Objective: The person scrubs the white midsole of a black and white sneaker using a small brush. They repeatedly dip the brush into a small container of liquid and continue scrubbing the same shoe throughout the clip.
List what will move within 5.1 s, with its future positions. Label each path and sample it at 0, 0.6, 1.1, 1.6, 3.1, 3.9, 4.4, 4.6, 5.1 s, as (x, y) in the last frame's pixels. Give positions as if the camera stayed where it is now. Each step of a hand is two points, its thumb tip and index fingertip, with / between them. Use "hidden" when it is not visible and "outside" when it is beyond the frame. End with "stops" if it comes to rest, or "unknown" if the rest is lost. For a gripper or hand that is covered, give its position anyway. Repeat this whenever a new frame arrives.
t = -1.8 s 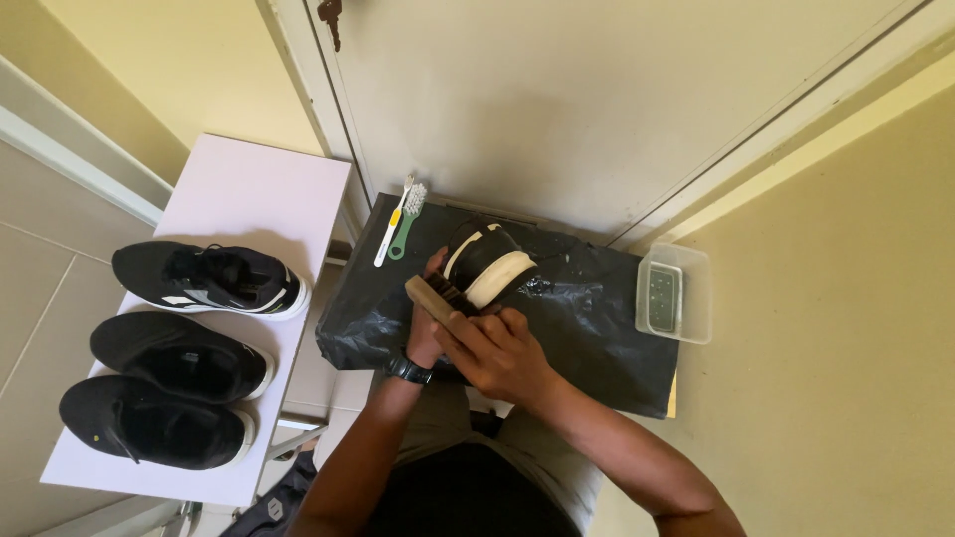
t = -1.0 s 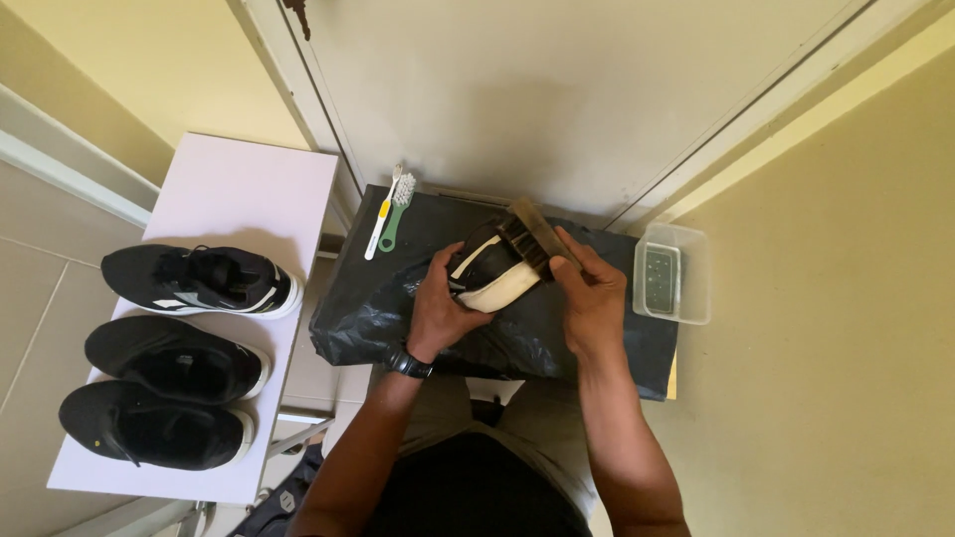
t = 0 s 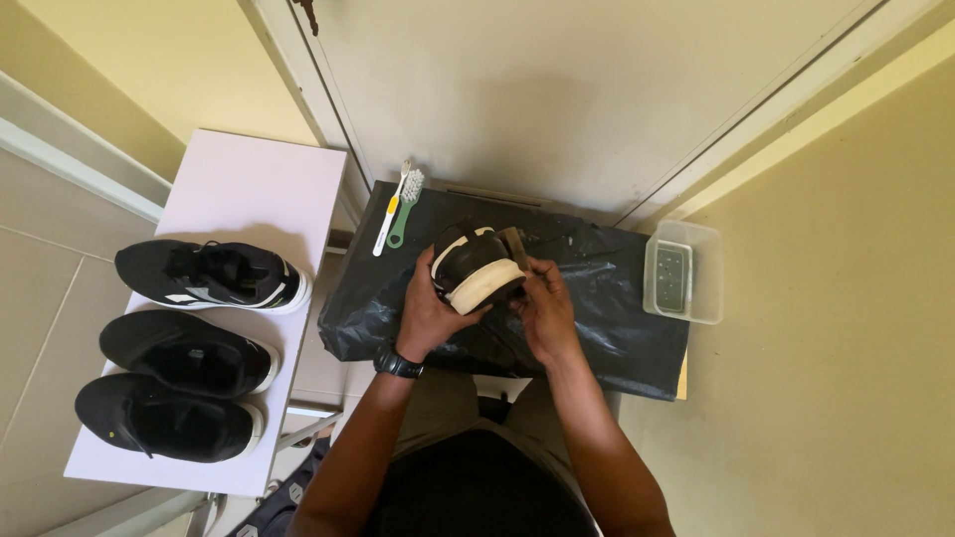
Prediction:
black sneaker with white midsole: (476, 270) (483, 253) (484, 249) (483, 266) (483, 261) (487, 274) (480, 269) (481, 270) (477, 263)
wooden scrub brush: (516, 255) (427, 311) (424, 292) (522, 229) (421, 312) (529, 241) (512, 251) (513, 250) (558, 258)
left hand: (490, 307)/(441, 240) (473, 280)/(434, 231) (476, 292)/(430, 244) (496, 308)/(449, 238) (481, 318)/(437, 243) (491, 319)/(453, 243) (493, 308)/(444, 239) stops
right hand: (526, 273)/(525, 263) (443, 326)/(430, 335) (436, 315)/(420, 303) (523, 243)/(539, 221) (426, 335)/(422, 338) (532, 255)/(544, 235) (515, 274)/(521, 268) (518, 275)/(524, 269) (560, 277)/(581, 262)

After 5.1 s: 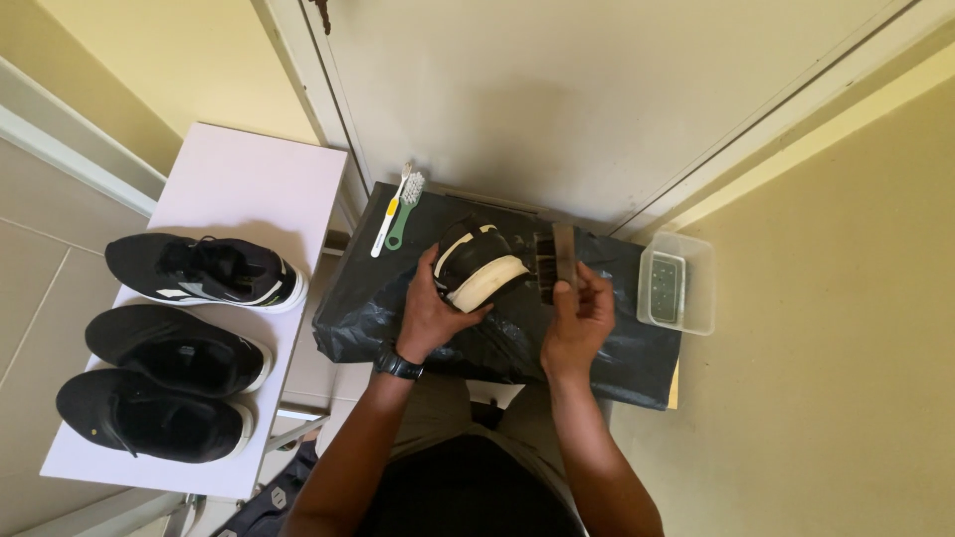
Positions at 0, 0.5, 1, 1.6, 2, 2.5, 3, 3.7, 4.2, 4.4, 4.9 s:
black sneaker with white midsole: (479, 265) (490, 266) (488, 280) (486, 276) (490, 277) (500, 275) (520, 268) (500, 272) (489, 261) (486, 259) (482, 252)
wooden scrub brush: (560, 263) (435, 301) (530, 249) (521, 257) (525, 256) (542, 256) (479, 298) (537, 246) (523, 286) (520, 287) (535, 284)
left hand: (493, 306)/(441, 239) (472, 313)/(438, 246) (497, 321)/(457, 242) (492, 317)/(451, 236) (496, 317)/(452, 245) (506, 315)/(466, 241) (508, 295)/(469, 240) (495, 309)/(462, 243) (504, 297)/(450, 228) (498, 300)/(441, 226) (497, 293)/(442, 220)
right hand: (561, 282)/(582, 268) (440, 323)/(422, 319) (531, 265)/(544, 249) (529, 273)/(529, 273) (534, 276)/(533, 273) (547, 272)/(553, 264) (485, 319)/(476, 313) (545, 263)/(548, 259) (521, 273)/(527, 272) (519, 272)/(525, 270) (535, 296)/(543, 292)

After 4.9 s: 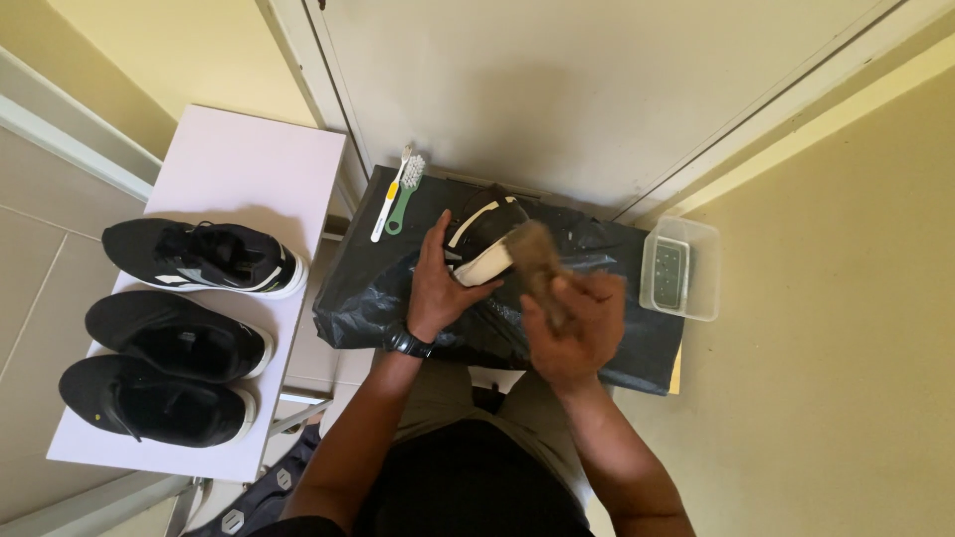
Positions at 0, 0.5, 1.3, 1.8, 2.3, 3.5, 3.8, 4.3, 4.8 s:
wooden scrub brush: (539, 272) (440, 275) (520, 235) (520, 238) (529, 241) (479, 230) (531, 213) (515, 244) (528, 228)
left hand: (500, 280)/(443, 206) (474, 261)/(433, 220) (492, 288)/(439, 221) (492, 289)/(438, 220) (491, 287)/(438, 219) stops
right hand: (538, 284)/(547, 279) (442, 298)/(433, 289) (526, 259)/(532, 254) (527, 262)/(529, 262) (537, 259)/(540, 252) (482, 249)/(478, 244) (540, 225)/(549, 209) (520, 257)/(522, 252) (531, 247)/(536, 236)

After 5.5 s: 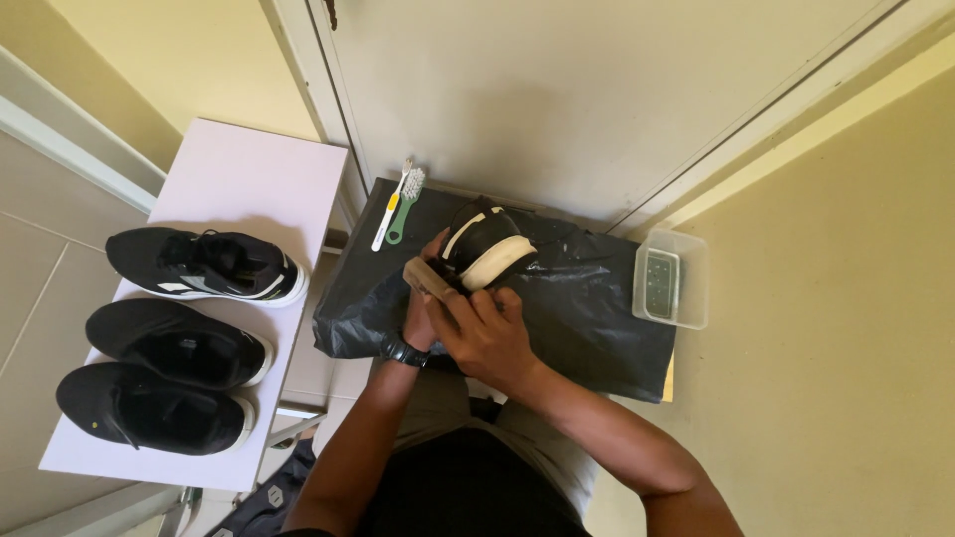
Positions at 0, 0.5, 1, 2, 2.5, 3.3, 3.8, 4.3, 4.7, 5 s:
wooden scrub brush: (433, 285) (485, 238) (521, 235) (527, 235) (433, 290) (537, 227) (519, 256) (551, 236) (435, 293) (435, 282)
left hand: (484, 292)/(475, 259) (501, 291)/(455, 226) (493, 294)/(447, 229) (495, 294)/(450, 229) (471, 293)/(471, 271) (484, 307)/(455, 239) stops
right hand: (430, 309)/(432, 299) (487, 258)/(485, 253) (530, 254)/(531, 241) (535, 256)/(539, 244) (447, 308)/(430, 306) (541, 243)/(553, 219) (517, 265)/(515, 252) (557, 250)/(568, 236) (448, 310)/(435, 312) (431, 301)/(433, 303)

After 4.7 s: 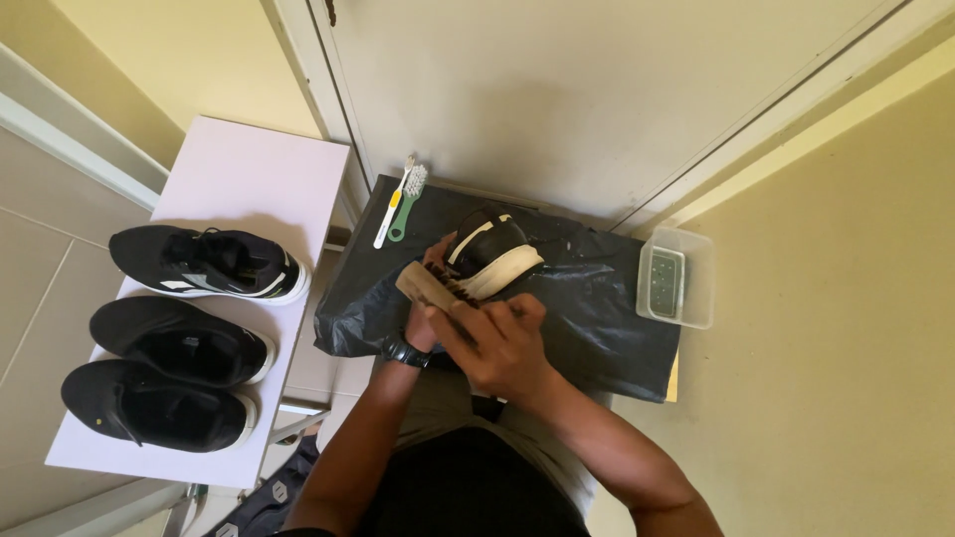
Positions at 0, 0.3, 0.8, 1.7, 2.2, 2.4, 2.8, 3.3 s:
black sneaker with white midsole: (491, 252) (496, 254) (476, 265) (483, 263) (486, 258) (476, 262) (494, 252) (480, 262)
wooden scrub brush: (433, 294) (433, 283) (493, 236) (515, 243) (537, 235) (521, 264) (432, 285) (484, 242)
right hand: (446, 310)/(433, 313) (429, 302)/(431, 303) (497, 257)/(491, 250) (517, 260)/(519, 253) (544, 245)/(545, 233) (509, 289)/(534, 267) (429, 304)/(430, 305) (495, 263)/(485, 246)

